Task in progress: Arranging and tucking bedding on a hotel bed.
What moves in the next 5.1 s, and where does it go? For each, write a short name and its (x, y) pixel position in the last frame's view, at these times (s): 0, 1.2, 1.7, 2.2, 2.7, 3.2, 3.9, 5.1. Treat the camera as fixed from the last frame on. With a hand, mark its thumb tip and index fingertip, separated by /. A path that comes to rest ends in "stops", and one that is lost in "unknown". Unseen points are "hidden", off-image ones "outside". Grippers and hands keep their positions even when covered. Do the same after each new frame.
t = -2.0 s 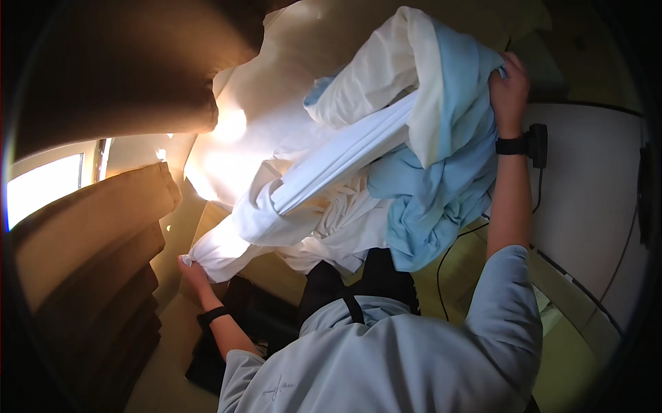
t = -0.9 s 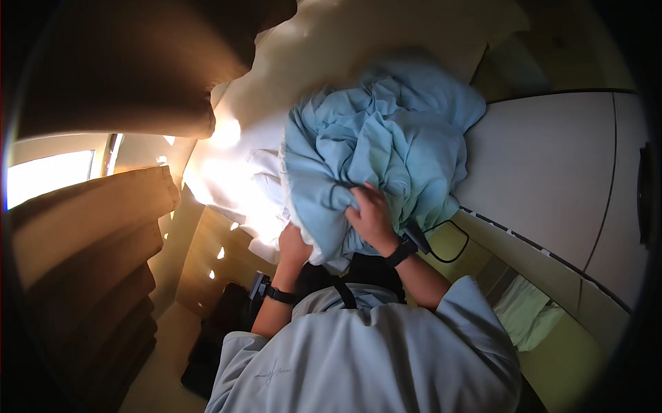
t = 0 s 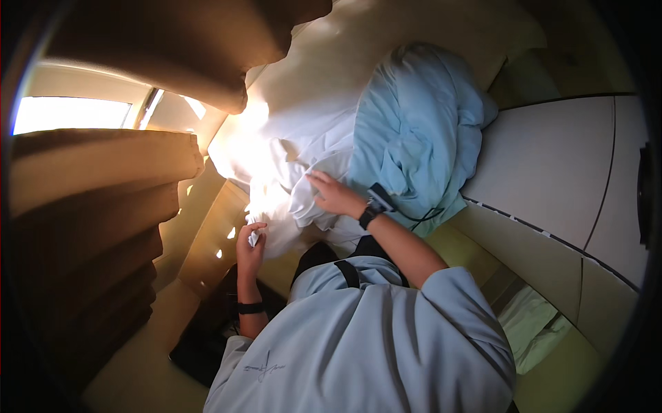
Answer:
light blue and cream duvet: (416, 134) (416, 134) (417, 133) (421, 131) (397, 144) (383, 141) (388, 92) (395, 78)
white duvet cover: (295, 191) (277, 194) (272, 180) (285, 184) (313, 226) (340, 225) (319, 172) (356, 148)
left hand: (264, 236)/(263, 228) (279, 248)/(263, 215) (173, 210)/(159, 198) (246, 184)/(229, 166) (290, 186)/(281, 169) (245, 181)/(251, 163) (81, 312)/(81, 301) (364, 175)/(368, 176)
right hand: (317, 196)/(309, 178) (306, 198)/(283, 193) (412, 195)/(440, 196) (409, 157)/(407, 152) (365, 205)/(376, 173) (452, 121)/(446, 121) (437, 90)/(441, 85) (409, 104)/(426, 94)

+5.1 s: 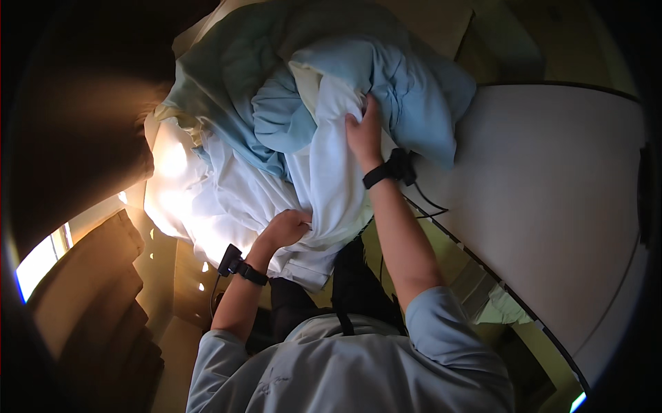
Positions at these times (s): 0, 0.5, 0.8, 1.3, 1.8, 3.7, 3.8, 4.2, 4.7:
light blue and cream duvet: (321, 77) (321, 107) (316, 103) (296, 82) (287, 93) (301, 75) (301, 36) (301, 45) (301, 45)
white duvet cover: (284, 201) (253, 220) (265, 224) (270, 224) (282, 220) (277, 208) (272, 194) (267, 212) (267, 229)
left hand: (305, 227)/(310, 224) (322, 240)/(321, 224) (309, 288)/(315, 280) (336, 291)/(340, 284) (263, 211)/(239, 207) (281, 276)/(275, 280) (287, 282)/(281, 285) (312, 316)/(302, 315) (228, 320)/(232, 319)
right hand: (345, 117)/(368, 94) (349, 228)/(347, 214) (453, 95)/(458, 86) (357, 87)/(356, 77) (339, 173)/(337, 156) (340, 29)/(345, 34) outside (258, 160)/(258, 122) (350, 247)/(346, 243)

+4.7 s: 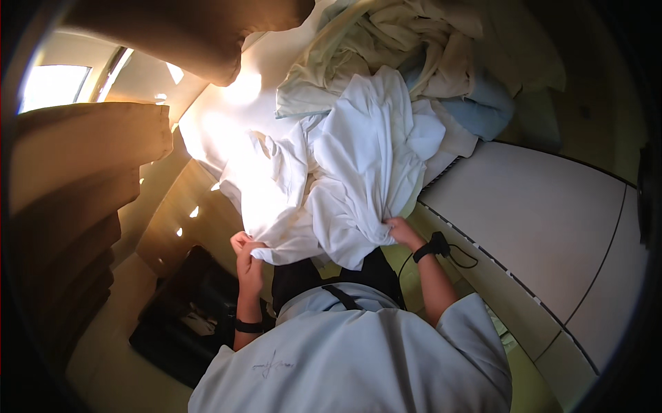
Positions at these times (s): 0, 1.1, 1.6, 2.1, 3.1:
white duvet cover: (331, 181) (280, 302) (305, 324) (318, 328) outside
left hand: (265, 251)/(268, 252) outside (234, 346)/(232, 307) outside unknown
right hand: (382, 229)/(378, 225) (331, 203)/(342, 185) (270, 345)/(266, 334) (338, 272)/(336, 261) (529, 296)/(525, 281)

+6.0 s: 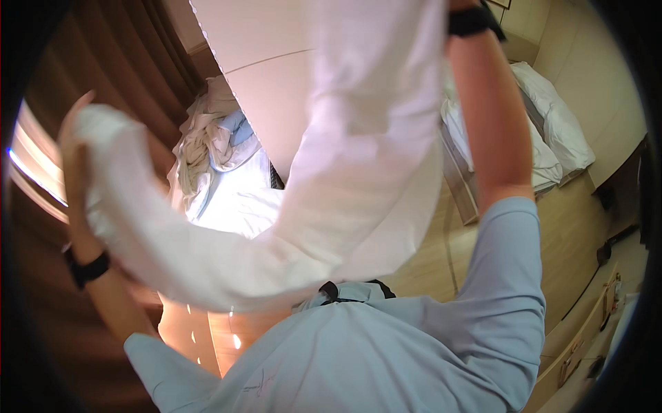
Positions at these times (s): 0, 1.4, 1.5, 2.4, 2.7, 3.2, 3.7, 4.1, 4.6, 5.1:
white duvet cover: (300, 217) (266, 280) (266, 280) (265, 244) (254, 224) (240, 229) stops
white bed sheet: (228, 196) (228, 196) (228, 196) (228, 196) (228, 196) (228, 196) (196, 248) (196, 248) (182, 246) (185, 243)
left hand: (65, 160)/(73, 119) (240, 285)/(233, 260) (233, 282)/(226, 258) (202, 252)/(198, 233) (191, 262)/(190, 255) (153, 368)/(153, 366) (200, 282)/(206, 288) (204, 285)/(204, 292) (176, 279)/(171, 279) (178, 275)/(177, 277)
right hand: outside (239, 336)/(233, 336) (244, 338)/(238, 338) (227, 204)/(222, 207) (255, 194)/(252, 197) (300, 223)/(301, 225) (231, 256)/(232, 257) (233, 260)/(235, 262) (241, 268)/(242, 269) (227, 263)/(229, 264)

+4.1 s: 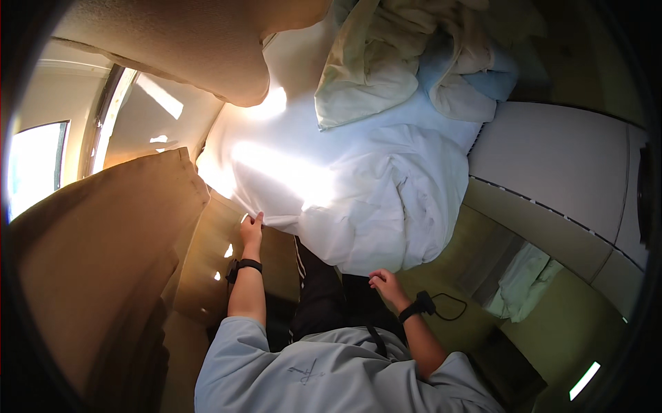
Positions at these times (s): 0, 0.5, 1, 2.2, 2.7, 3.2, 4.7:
white duvet cover: (383, 201) (383, 201) (383, 201) (383, 201) (383, 201) (383, 201) (452, 289)
white bed sheet: (290, 155) (279, 157) (288, 153) (313, 150) (380, 188) (417, 230) (425, 286)
left hand: (261, 215)/(255, 225) (206, 162)/(195, 155) (215, 158)/(211, 160) (285, 216)/(286, 208) (368, 360)/(365, 334) (315, 366)/(301, 314) (413, 344)/(409, 310)
right hand: (374, 278)/(370, 276) (377, 295)/(374, 293) (371, 286)/(368, 284) (351, 276)/(346, 275) (398, 257)/(378, 248) (409, 243)/(407, 236) (425, 304)/(442, 292)

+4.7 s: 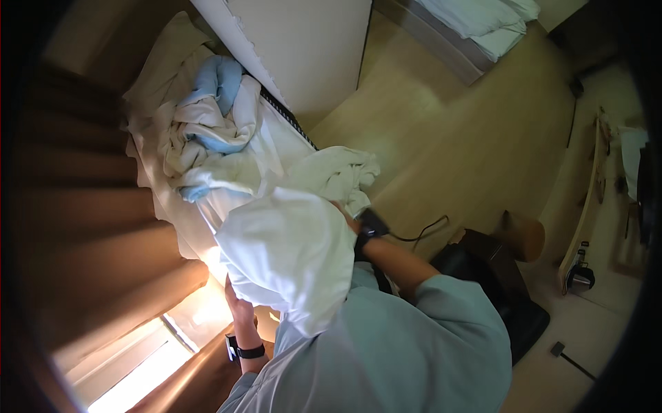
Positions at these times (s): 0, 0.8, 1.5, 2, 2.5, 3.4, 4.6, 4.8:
white duvet cover: (336, 176) (277, 196) (120, 317) (172, 293) stops
white bed sheet: (279, 227) (247, 248) (255, 221) (256, 219) (205, 249) (253, 262) (228, 195) (230, 195)
left hand: (243, 279)/(241, 265) (291, 284)/(290, 284) (282, 260)/(281, 247) (279, 259)/(278, 248) (234, 339)/(216, 311) (277, 330)/(261, 314) (262, 289)/(264, 279) (264, 286)/(267, 275)
right hand: (318, 219)/(313, 200) (258, 221)/(250, 192) (129, 289)/(122, 282) (282, 225)/(293, 223) (227, 159)/(212, 167) (269, 201)/(265, 214) (287, 187)/(291, 189) (271, 208)/(279, 207)

